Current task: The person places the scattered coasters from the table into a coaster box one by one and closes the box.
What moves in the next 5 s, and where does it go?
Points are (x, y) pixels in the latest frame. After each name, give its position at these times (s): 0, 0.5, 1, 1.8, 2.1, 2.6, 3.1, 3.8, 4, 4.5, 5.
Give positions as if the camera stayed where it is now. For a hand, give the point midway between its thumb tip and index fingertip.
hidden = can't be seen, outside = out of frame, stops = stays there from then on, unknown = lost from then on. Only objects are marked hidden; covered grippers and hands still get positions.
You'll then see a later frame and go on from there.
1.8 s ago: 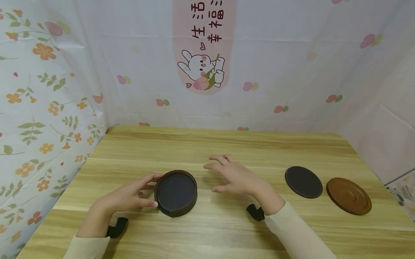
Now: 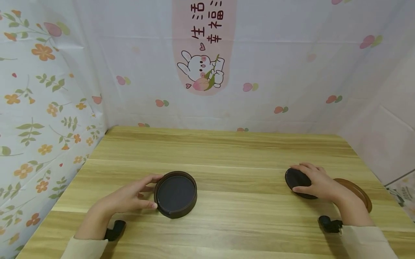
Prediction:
black round coaster: (303, 182) (303, 183) (302, 182) (295, 178) (286, 176) (273, 174) (254, 173) (229, 174) (222, 174) (203, 176) (181, 186)
right hand: (295, 179) (298, 184) (299, 184) (291, 180) (283, 179) (271, 176) (253, 176) (228, 178) (221, 178) (202, 182) (180, 192)

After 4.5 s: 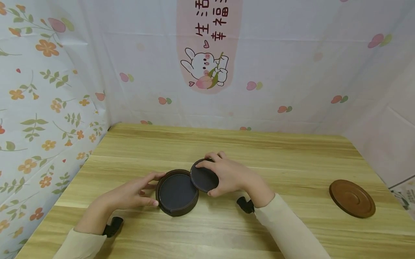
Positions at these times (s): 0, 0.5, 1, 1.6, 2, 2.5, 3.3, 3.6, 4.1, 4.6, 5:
black round coaster: (205, 175) (183, 185) (175, 189) stops
right hand: (204, 181) (182, 191) (172, 195) (178, 194) (199, 189) (232, 181) (287, 180) (307, 181) (337, 186) (348, 191) (346, 194)

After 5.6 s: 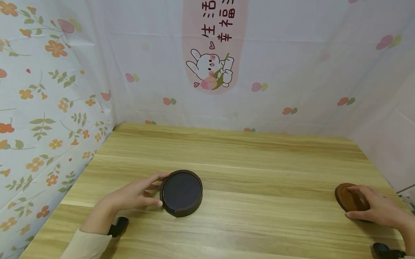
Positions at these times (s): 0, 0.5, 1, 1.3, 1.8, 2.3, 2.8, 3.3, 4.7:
brown round box lid: (356, 202) (353, 203) (337, 194) (326, 188) (309, 182) (292, 177) (273, 173) (251, 170) (189, 183)
right hand: (351, 199) (347, 200) (333, 194) (323, 191) (305, 186) (288, 182) (271, 178) (249, 176) (187, 190)

